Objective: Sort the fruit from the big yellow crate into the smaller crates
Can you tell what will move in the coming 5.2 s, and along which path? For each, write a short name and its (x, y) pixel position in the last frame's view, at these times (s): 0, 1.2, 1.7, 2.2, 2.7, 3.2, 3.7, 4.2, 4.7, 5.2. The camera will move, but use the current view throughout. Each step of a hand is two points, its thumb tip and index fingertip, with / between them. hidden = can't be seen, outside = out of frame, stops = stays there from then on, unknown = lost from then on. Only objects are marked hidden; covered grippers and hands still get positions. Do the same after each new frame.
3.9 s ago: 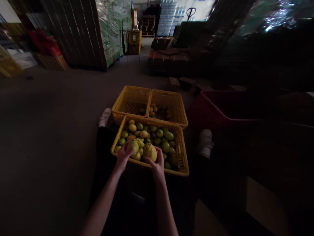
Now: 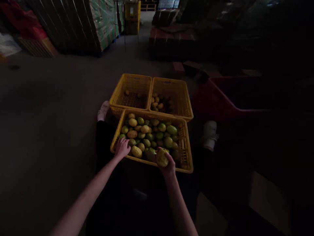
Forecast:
bumpy yellow-green lemon: (162, 158) (164, 163) (164, 157) (154, 163) (150, 163) (156, 160) (152, 170) (152, 170) (156, 158) (158, 158)
golden yellow lemon: (132, 134) (135, 134) (144, 140) (138, 158) (134, 160) (130, 156) (137, 169) (134, 170) (134, 153) (133, 151)
left hand: (129, 146)/(131, 141) (137, 138)/(137, 133) (140, 130)/(145, 131) (134, 145)/(140, 146) (130, 145)/(136, 146) (124, 143)/(130, 146) (135, 154)/(141, 161) (134, 154)/(138, 161) (130, 146)/(137, 146) (126, 146)/(139, 150)
right hand: (165, 152)/(161, 148) (165, 157)/(162, 154) (164, 151)/(164, 148) (154, 161)/(152, 153) (160, 155)/(154, 156) (163, 156)/(156, 153) (158, 162)/(150, 162) (160, 161)/(151, 161) (160, 154)/(155, 152) (164, 154)/(153, 153)

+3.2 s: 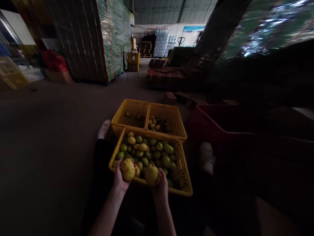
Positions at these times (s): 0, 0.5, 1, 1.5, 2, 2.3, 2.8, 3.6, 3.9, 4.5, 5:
bumpy yellow-green lemon: (152, 175) (148, 182) (148, 183) (152, 172) (154, 173) (153, 171) (153, 170) (155, 170) (158, 173) (157, 177) (157, 184)
golden yellow lemon: (128, 169) (134, 177) (132, 178) (132, 165) (131, 164) (133, 164) (137, 163) (137, 164) (131, 169) (133, 174) (132, 183)
left hand: (123, 156)/(128, 159) (133, 164)/(138, 172) (132, 164)/(136, 171) (129, 158)/(135, 159) (124, 159)/(137, 164) (130, 158)/(137, 161) (142, 174)/(134, 155) (141, 172)/(133, 156) (130, 161)/(135, 163) (130, 160)/(138, 160) (131, 166)/(138, 176)
right hand: (158, 170)/(152, 168) (154, 173)/(146, 173) (155, 172)/(147, 173) (156, 166)/(151, 165) (160, 168)/(149, 167) (160, 167)/(152, 165) (145, 176)/(157, 164) (149, 176)/(159, 164) (160, 173)/(157, 168) (165, 174)/(159, 168) (158, 185)/(155, 172)

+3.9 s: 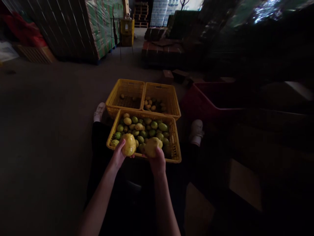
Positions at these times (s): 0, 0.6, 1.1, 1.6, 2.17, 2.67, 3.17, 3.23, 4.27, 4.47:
bumpy yellow-green lemon: (153, 147) (152, 150) (151, 155) (151, 150) (157, 140) (152, 145) (153, 144) (153, 141) (144, 144) (144, 144)
golden yellow lemon: (128, 145) (130, 149) (129, 156) (128, 148) (127, 148) (131, 114) (134, 118) (136, 121) (130, 142) (130, 142)
left hand: (126, 138)/(132, 140) (126, 138)/(134, 137) (127, 142)/(135, 150) (124, 137)/(129, 138) (126, 141)/(132, 139) (131, 110)/(133, 111) (132, 111)/(137, 111) (132, 116)/(138, 115) (122, 134)/(127, 128) (122, 135)/(127, 128)
right hand: (155, 146)/(152, 142) (159, 147)/(154, 142) (153, 156)/(150, 146) (161, 144)/(151, 140) (160, 136)/(157, 136) (156, 139)/(154, 140) (159, 140)/(154, 137) (159, 138)/(154, 135) (150, 138)/(149, 136) (149, 138)/(148, 136)

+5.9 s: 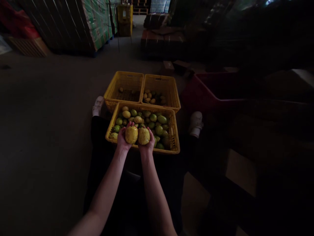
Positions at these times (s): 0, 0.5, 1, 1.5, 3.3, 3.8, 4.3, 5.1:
bumpy yellow-green lemon: (144, 136) (145, 136) (146, 136) (143, 133) (159, 124) (141, 123) (129, 86) (129, 86)
golden yellow lemon: (132, 135) (131, 134) (133, 135) (136, 135) (130, 129) (129, 145) (125, 148) (152, 89)
left hand: (126, 128)/(129, 120) (127, 127)/(129, 120) (129, 128)/(131, 120) (128, 126)/(131, 118) (130, 122)/(134, 113) (127, 133)/(131, 129) (121, 136)/(126, 133) (142, 113)/(141, 110)
right hand: (148, 129)/(148, 128) (149, 129)/(149, 127) (151, 130)/(150, 128) (152, 130)/(150, 126) (163, 129)/(156, 123) (144, 123)/(141, 126) (139, 103)/(135, 102) (179, 147)/(173, 144)

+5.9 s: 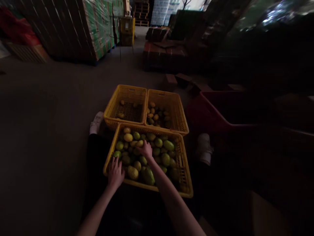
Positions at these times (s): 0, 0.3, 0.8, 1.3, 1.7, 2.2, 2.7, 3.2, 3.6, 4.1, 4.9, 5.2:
round yellow lemon: (140, 144) (154, 160) (159, 172) (160, 170) (158, 171) (157, 171) (157, 171) (162, 156) (170, 150) (173, 154) (160, 148) (161, 143)
ridged oval yellow lemon: (128, 137) (128, 137) (128, 137) (128, 137) (128, 137) (128, 137) (127, 137) (129, 139) (135, 141) (141, 143) (144, 142) (140, 141)
left hand: (121, 169)/(122, 162) (120, 169)/(122, 161) (120, 167)/(121, 162) (121, 167)/(122, 165) (121, 167)/(123, 168) (121, 163)/(123, 162) (126, 142)/(130, 135) (129, 143)/(128, 136) (131, 130)/(140, 136) (141, 127)/(146, 134) (143, 130)/(148, 136) (137, 130)/(146, 132)
right hand: (135, 147)/(141, 141) (150, 163)/(155, 153) (154, 173)/(164, 166) (154, 171)/(163, 164) (153, 171)/(161, 164) (153, 172)/(162, 165) (152, 173)/(161, 165) (160, 164)/(164, 149) (172, 153)/(170, 137) (178, 141)/(171, 144) (169, 136)/(160, 141) (165, 137)/(162, 136)

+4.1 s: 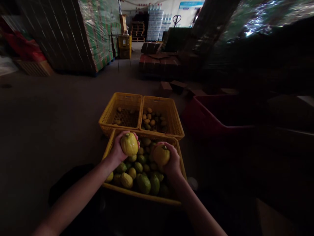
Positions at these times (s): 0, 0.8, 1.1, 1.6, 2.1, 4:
round yellow lemon: (161, 155) (150, 150) (151, 145) (144, 138) (128, 138) (136, 146)
ridged oval yellow lemon: (129, 144) (134, 145) (130, 143) (138, 151) (152, 144) (153, 146)
left hand: (129, 128)/(134, 135) (133, 133)/(139, 138) (128, 132)/(136, 134) (137, 140)/(136, 137) (126, 126)/(133, 131) (135, 133)/(138, 137)
right hand: (165, 141)/(159, 145) (157, 137)/(149, 142) (154, 138)/(152, 138) (131, 159)/(137, 139) (143, 150)/(154, 135) (150, 141)/(153, 140)

